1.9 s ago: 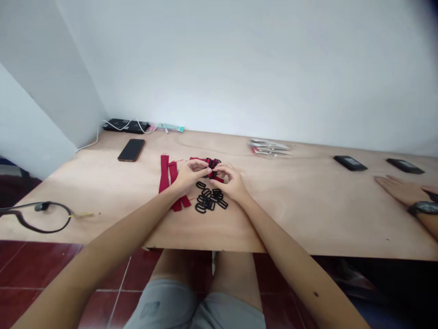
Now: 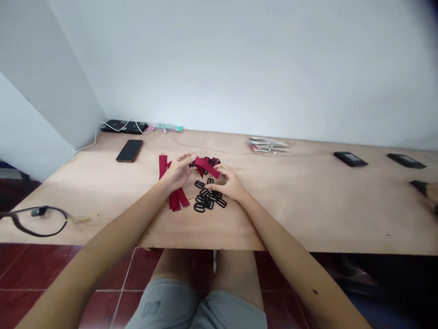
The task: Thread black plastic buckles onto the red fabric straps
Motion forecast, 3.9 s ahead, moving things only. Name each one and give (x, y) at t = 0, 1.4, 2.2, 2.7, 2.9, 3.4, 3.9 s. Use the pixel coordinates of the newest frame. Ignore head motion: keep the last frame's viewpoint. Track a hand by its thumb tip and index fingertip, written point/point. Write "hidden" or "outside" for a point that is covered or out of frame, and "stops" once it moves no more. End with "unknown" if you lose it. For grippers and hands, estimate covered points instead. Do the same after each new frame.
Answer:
red fabric strap: (206, 166) (223, 167) (194, 162) (176, 176) (174, 187) hidden hidden
black plastic slider buckle: (192, 164) (204, 174) hidden hidden hidden hidden hidden
left hand: (196, 156)/(193, 154) (210, 181)/(211, 175) (196, 151)/(196, 152) (180, 171)/(175, 170) (182, 166)/(185, 158) (191, 172)/(197, 169) (195, 174)/(199, 171)
right hand: (206, 185)/(210, 175) (231, 178)/(230, 179) (211, 174)/(210, 182) (203, 184)/(195, 180) (203, 187)/(196, 185) (206, 184)/(199, 185) (213, 176)/(208, 175)

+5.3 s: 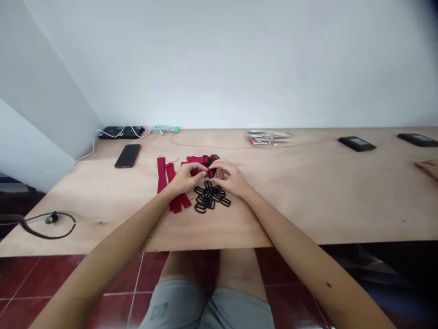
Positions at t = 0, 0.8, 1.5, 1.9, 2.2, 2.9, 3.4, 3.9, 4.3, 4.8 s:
red fabric strap: (209, 173) (209, 172) (209, 170) (212, 172) (212, 174) (211, 174) (212, 173) (211, 171) (218, 169) (210, 168)
black plastic slider buckle: (209, 173) (207, 172) (210, 170) (206, 172) (208, 174) (206, 175) (207, 173) (205, 172) (203, 173) (195, 172)
left hand: (207, 172)/(208, 171) (207, 171)/(206, 163) (205, 170)/(201, 164) (207, 171)/(204, 166) (209, 174)/(203, 171) (210, 176)/(206, 171) (209, 178)/(209, 171) (210, 178)/(206, 170) stops
right hand: (210, 178)/(209, 170) (209, 177)/(208, 168) (209, 176)/(209, 166) (208, 177)/(208, 170) (207, 179)/(207, 172) (208, 180)/(207, 171) (207, 178)/(209, 172) (208, 176)/(208, 170) (211, 172)/(211, 167) (213, 170)/(213, 163)

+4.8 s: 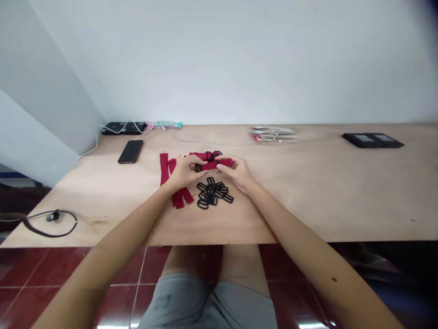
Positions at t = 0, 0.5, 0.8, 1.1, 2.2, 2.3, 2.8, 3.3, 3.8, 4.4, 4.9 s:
red fabric strap: (213, 164) (211, 162) (209, 163) (205, 156) (216, 178) (219, 178) (239, 163) (220, 167) (202, 155) (176, 175) (171, 174)
black plastic slider buckle: (198, 168) (197, 165) (194, 165) (192, 158) (208, 176) (208, 176) (208, 180) hidden hidden hidden hidden
left hand: (209, 171)/(206, 165) (207, 170)/(205, 162) (204, 170)/(201, 162) (199, 159)/(197, 152) (219, 183)/(221, 171) (219, 185)/(221, 172) (215, 187)/(217, 179) (219, 173)/(218, 172) (196, 151)/(194, 157) (182, 172)/(178, 171) (174, 173)/(179, 172)
right hand: (216, 166)/(216, 159) (220, 163)/(220, 156) (222, 161)/(220, 155) (217, 170)/(216, 161) (220, 178)/(223, 187) (222, 179)/(227, 187) (250, 162)/(257, 177) (229, 175)/(234, 183) (222, 160)/(223, 171) (203, 186)/(195, 184) (203, 187)/(202, 190)

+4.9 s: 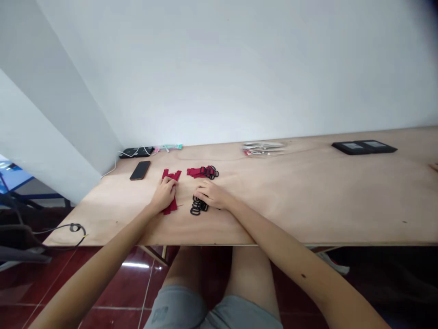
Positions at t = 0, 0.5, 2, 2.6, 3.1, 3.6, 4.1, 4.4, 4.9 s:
red fabric strap: hidden (197, 172) (204, 178) (204, 175) (204, 176) (206, 177) (208, 176) stops
left hand: (174, 186)/(178, 185) (198, 174)/(200, 170) (205, 178)/(205, 178) (202, 174)/(202, 171) (202, 175)/(202, 174) (204, 176)/(203, 176) (203, 176)/(203, 172) (203, 175)/(202, 171) (204, 176)/(203, 175)
right hand: (194, 196)/(196, 200) (197, 189)/(195, 194) (203, 183)/(205, 175) (204, 180)/(209, 173) (204, 181)/(208, 174) stops

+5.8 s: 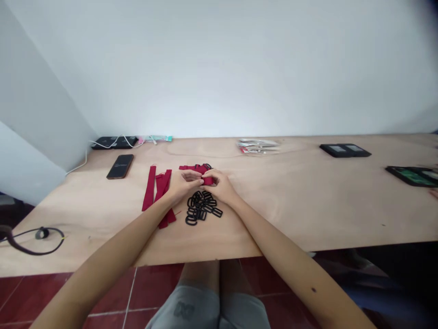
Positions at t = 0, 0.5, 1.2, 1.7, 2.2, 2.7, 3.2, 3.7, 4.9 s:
red fabric strap: (208, 181) (205, 179) (215, 176) (213, 177) (210, 179) (211, 180) (198, 174) (193, 161) (195, 178)
black plastic slider buckle: (203, 181) (199, 179) (202, 175) (203, 176) (201, 175) (200, 177) (189, 172) (180, 168) (196, 179)
left hand: (205, 181)/(201, 176) (200, 178)/(198, 174) (202, 177)/(202, 170) (201, 178)/(201, 169) (198, 174)/(198, 168) (199, 177)/(199, 172) (190, 168)/(189, 164) (181, 162)/(179, 159) (197, 181)/(198, 175)
right hand: (200, 185)/(203, 179) (201, 183)/(201, 178) (210, 173)/(208, 171) (212, 173)/(209, 169) (201, 183)/(201, 172) (201, 185)/(202, 174) (201, 185)/(202, 174) (201, 190)/(198, 183) (207, 179)/(205, 176)

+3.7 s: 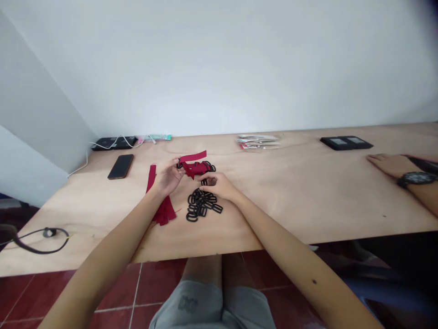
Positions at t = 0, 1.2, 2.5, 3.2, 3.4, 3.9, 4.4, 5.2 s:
red fabric strap: (192, 158) (194, 175) (207, 175) (169, 167) (163, 192) (162, 208) stops
black plastic slider buckle: (179, 165) (195, 176) (184, 197) (184, 197) (184, 197) (184, 197) (184, 199) (186, 202)
left hand: (180, 160)/(178, 157) (196, 178)/(198, 172) (203, 178)/(203, 182) (173, 162)/(171, 165) (166, 181)/(162, 183) (180, 178)/(182, 173) (195, 192)/(182, 196) (183, 209)/(185, 201)
right hand: (200, 187)/(198, 181) (206, 176)/(204, 173) (209, 177)/(205, 171) (199, 181)/(192, 177) (190, 198)/(181, 191) (193, 195)/(188, 193) (209, 169)/(208, 163) (208, 173)/(210, 167)

